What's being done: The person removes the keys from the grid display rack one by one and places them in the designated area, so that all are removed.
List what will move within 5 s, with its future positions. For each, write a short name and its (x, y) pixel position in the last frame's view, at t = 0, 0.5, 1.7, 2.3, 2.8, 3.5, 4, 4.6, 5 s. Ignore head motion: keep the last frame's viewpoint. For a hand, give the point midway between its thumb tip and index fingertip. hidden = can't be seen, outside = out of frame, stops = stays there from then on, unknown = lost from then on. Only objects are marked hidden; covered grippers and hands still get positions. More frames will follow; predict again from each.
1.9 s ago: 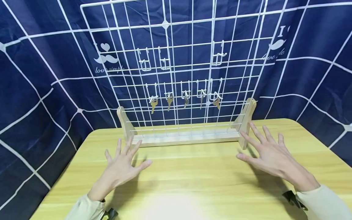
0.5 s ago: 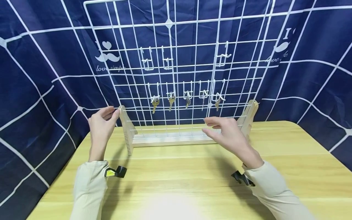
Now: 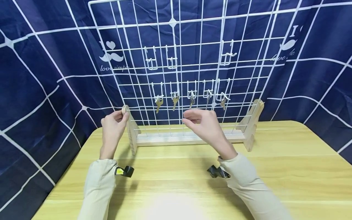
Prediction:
metal key: (159, 105) (159, 105) (157, 103) (156, 107) (157, 109) (157, 111) (159, 115) (162, 117) (164, 119)
right hand: (188, 118) (167, 111) (161, 107) (162, 105) (164, 105) (163, 107) (165, 110) (170, 114) (171, 117)

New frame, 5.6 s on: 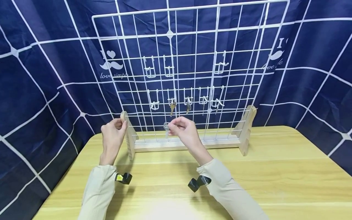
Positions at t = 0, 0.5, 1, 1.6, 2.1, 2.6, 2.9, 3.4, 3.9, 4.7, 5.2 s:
metal key: (167, 128) (169, 134) (172, 144) (170, 157) (170, 161) stops
right hand: (174, 126) (177, 131) (178, 142) (176, 154) (176, 157) (175, 159) (174, 161) (173, 161) (174, 160) (175, 159) (177, 140)

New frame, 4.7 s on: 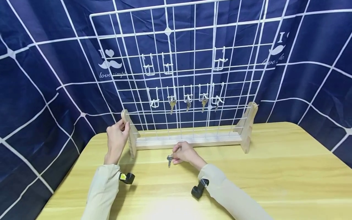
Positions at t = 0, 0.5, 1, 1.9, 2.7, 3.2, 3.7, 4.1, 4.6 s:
metal key: (173, 105) (173, 105) (173, 105) (172, 105) (169, 110) (170, 111) (170, 111) (172, 111) (174, 120)
right hand: (176, 157) (178, 137) (180, 114) (177, 106) (174, 109) (176, 110) (177, 108) (177, 109) (179, 118)

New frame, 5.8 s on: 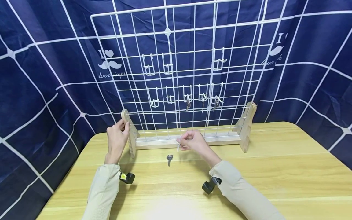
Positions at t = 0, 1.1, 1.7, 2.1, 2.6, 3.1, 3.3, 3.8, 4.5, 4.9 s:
metal key: (179, 144) (181, 158) (179, 159) stops
right hand: (183, 142) (187, 156) (184, 158) stops

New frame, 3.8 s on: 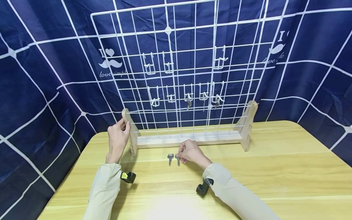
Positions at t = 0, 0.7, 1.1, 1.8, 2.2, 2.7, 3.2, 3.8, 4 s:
right hand: (183, 157) (183, 157) (183, 157) (190, 136) (195, 114) (195, 106) (196, 104) stops

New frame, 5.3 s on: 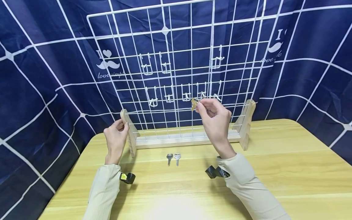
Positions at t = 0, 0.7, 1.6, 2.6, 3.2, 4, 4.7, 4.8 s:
metal key: (194, 105) (194, 113) (196, 129) (198, 138) (196, 144) (195, 150) (191, 155) (190, 156)
right hand: (204, 103) (203, 112) (205, 128) (205, 136) (203, 143) (202, 149) (197, 155) (196, 154)

